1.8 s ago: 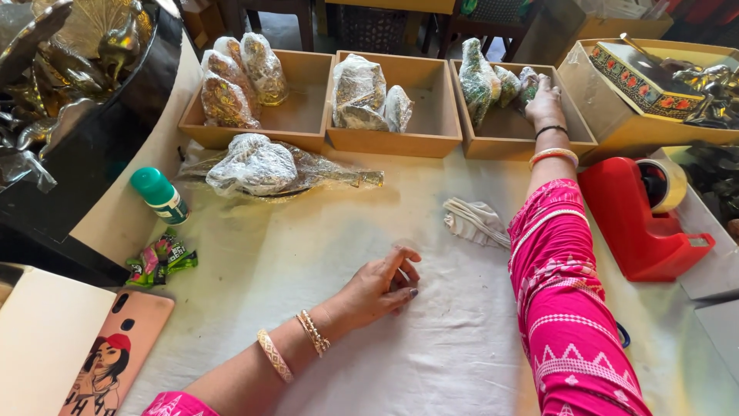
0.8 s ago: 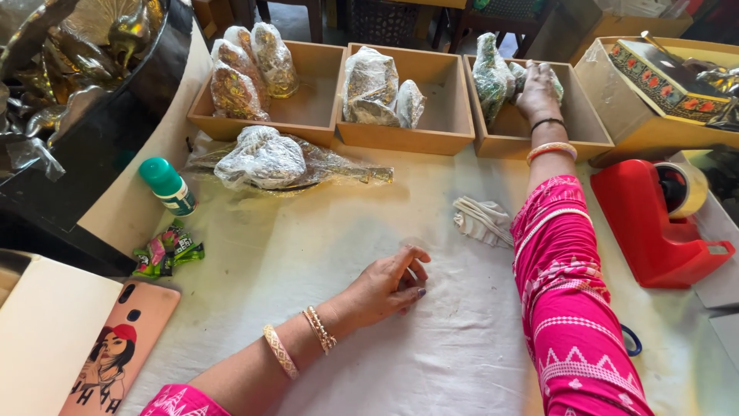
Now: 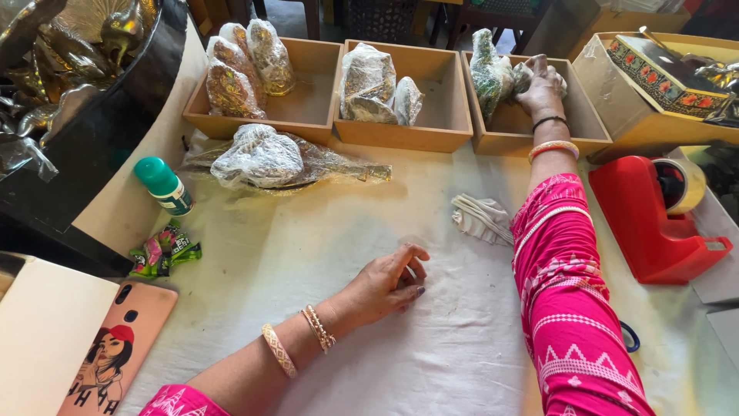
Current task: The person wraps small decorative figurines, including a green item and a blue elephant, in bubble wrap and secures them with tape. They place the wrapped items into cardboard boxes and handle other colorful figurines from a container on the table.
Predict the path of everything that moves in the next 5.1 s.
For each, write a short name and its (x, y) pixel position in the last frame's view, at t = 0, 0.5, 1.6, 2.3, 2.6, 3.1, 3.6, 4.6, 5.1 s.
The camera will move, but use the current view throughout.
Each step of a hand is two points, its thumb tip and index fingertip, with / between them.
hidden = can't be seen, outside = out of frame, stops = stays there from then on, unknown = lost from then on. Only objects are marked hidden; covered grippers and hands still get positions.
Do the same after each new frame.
small white bubble-wrapped figurine: (524, 79) (511, 103) (394, 262) (390, 259) (388, 261) (390, 273) (392, 264) (397, 256) (398, 257)
left hand: (422, 290)/(426, 264) (418, 285)/(419, 257) (402, 276)/(396, 224) (383, 269)/(393, 221) (377, 271)/(395, 227) (404, 274)/(409, 240) (402, 280)/(394, 220) (396, 255)/(393, 240) (391, 253)/(392, 231)
right hand: (517, 97)/(529, 66) (507, 125)/(522, 82) (415, 275)/(411, 244) (422, 248)/(419, 233) (412, 263)/(413, 245) (403, 263)/(412, 254) (398, 273)/(389, 237) (408, 261)/(402, 237) (409, 251)/(404, 232)

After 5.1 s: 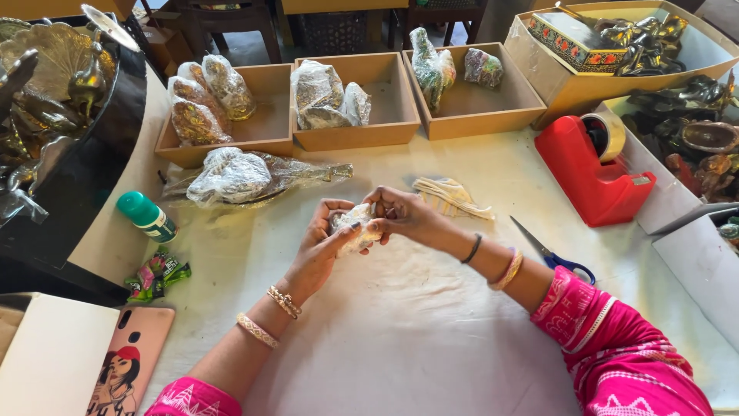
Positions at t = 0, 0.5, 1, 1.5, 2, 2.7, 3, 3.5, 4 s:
small white bubble-wrapped figurine: (356, 225) (358, 228) (362, 233) (352, 234) (353, 230) (349, 240) (352, 245) (468, 59) (462, 84)
left hand: (353, 226)/(353, 209) (356, 228)/(353, 218) (365, 234)/(358, 206) (357, 230)/(355, 210) (350, 221)/(347, 212) (339, 219)/(346, 212) (338, 226)/(349, 213) (352, 215)/(361, 206) (362, 226)/(368, 213)
right hand: (370, 223)/(364, 208) (374, 235)/(365, 214) (374, 213)/(372, 215) (366, 231)/(358, 220) (359, 251)/(347, 208) (358, 266)/(338, 226) (365, 261)/(337, 231) (466, 71)/(484, 43) (466, 85)/(480, 77)

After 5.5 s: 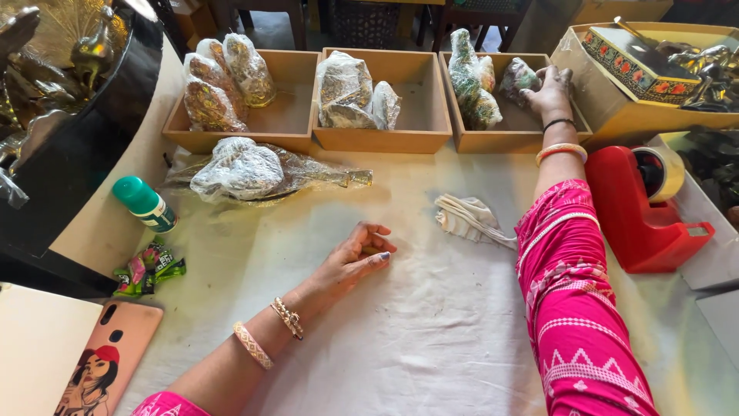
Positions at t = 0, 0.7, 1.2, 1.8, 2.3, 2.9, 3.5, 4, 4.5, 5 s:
green and purple bubble-wrapped figurine: (521, 79) (502, 73) (501, 75) (499, 84) stops
small dark blue elephant figurine: hidden hidden hidden hidden hidden hidden outside (681, 354) (729, 377) (729, 377)
left hand: (384, 255)/(390, 236) (387, 254)/(391, 236) (388, 258)/(391, 237) (394, 268)/(395, 246) outside/(502, 392) outside outside outside outside outside
right hand: (523, 95)/(540, 71) (504, 88)/(515, 68) (502, 97)/(518, 76) (536, 88)/(545, 71) (477, 250)/(460, 203) outside outside (662, 376)/(681, 345) outside outside

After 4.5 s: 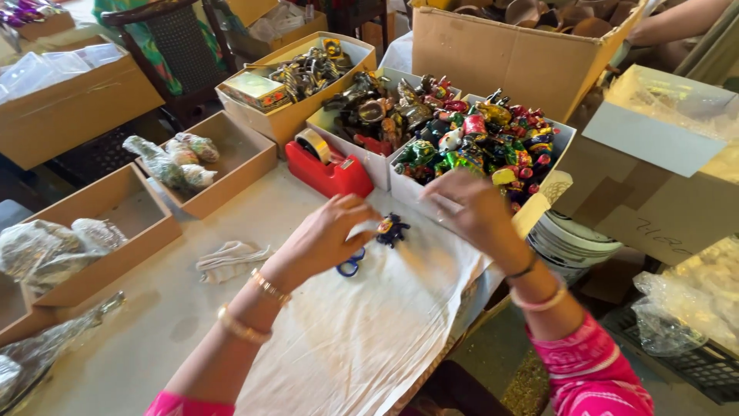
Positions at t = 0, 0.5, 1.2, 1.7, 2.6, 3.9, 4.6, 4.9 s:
green painted elephant figurine: (416, 157) (417, 154) (420, 148) (407, 146) (394, 133) (308, 202) (316, 205) (318, 206)
red and green painted figurine: hidden hidden (541, 101) (482, 114) (418, 151) (413, 156) (425, 162) (425, 162)
left hand: (372, 239)/(379, 220) (426, 177)/(436, 144) (413, 150)/(415, 139) (390, 142)/(392, 137) (383, 141)/(379, 133) (286, 187)/(291, 188) (295, 189)/(300, 191) (298, 190)/(302, 193)
right hand: (426, 202)/(426, 198) (547, 94)/(547, 84) (553, 88)/(546, 83) (492, 97)/(485, 91) (441, 129)/(444, 112) (408, 148)/(407, 142) (432, 105)/(440, 103) (439, 117)/(447, 109)

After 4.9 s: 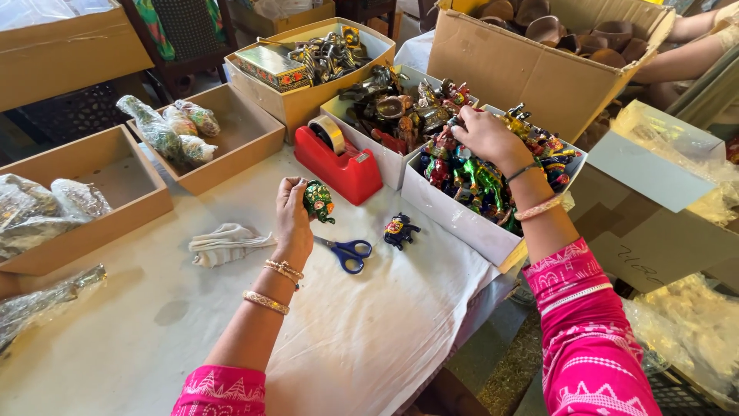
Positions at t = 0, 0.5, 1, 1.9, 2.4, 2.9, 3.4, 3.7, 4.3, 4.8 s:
green painted elephant figurine: (319, 201) (340, 222) (398, 187) (377, 162) (362, 145) (306, 204) (244, 242) (236, 246) (268, 209) (416, 147)
navy camel figurine with colorful saddle: hidden hidden hidden (430, 168) (399, 122) (347, 175) (298, 195) (292, 209) (286, 212) (279, 215)
left hand: (301, 181)/(305, 185) (336, 195)/(339, 202) (412, 161)/(407, 150) (414, 131)/(428, 122) (381, 106)/(388, 96) (320, 169)/(327, 157) (250, 201)/(245, 186) (222, 205)/(231, 211) (221, 202)/(225, 207) (205, 214)/(205, 215)
right hand: (453, 126)/(461, 118) (445, 144)/(442, 141) (435, 136)/(434, 136) (444, 122)/(453, 124) (432, 132)/(438, 138) (422, 119)/(437, 116) (300, 177)/(291, 175) (288, 193)/(283, 196) (262, 223)/(260, 193) (406, 152)/(419, 136)

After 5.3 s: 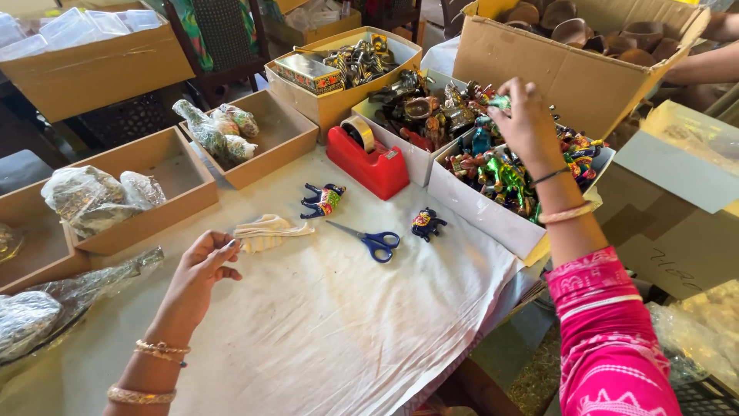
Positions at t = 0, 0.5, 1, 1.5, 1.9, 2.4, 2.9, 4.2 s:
teal painted animal figurine: (482, 138) (480, 140) (480, 131) (488, 125) (485, 114) (381, 178) (363, 194) (363, 196)
cream striped cloth rag: (267, 232) (267, 232) (267, 232) (267, 232) (267, 232) (267, 232) (267, 232) (326, 137)
left hand: (232, 245)/(236, 248) (228, 258)/(232, 260) (229, 288)/(231, 295) (229, 294)/(233, 300) (230, 295)/(234, 301) (234, 296)/(235, 302) (234, 295)/(234, 299) (328, 206)/(324, 187)
right hand: (490, 108)/(501, 92) (473, 151)/(484, 138) (478, 130)/(487, 122) (492, 118)/(506, 112) (495, 104)/(508, 100) (373, 162)/(377, 151) (353, 175)/(355, 168) (316, 138)/(322, 131)

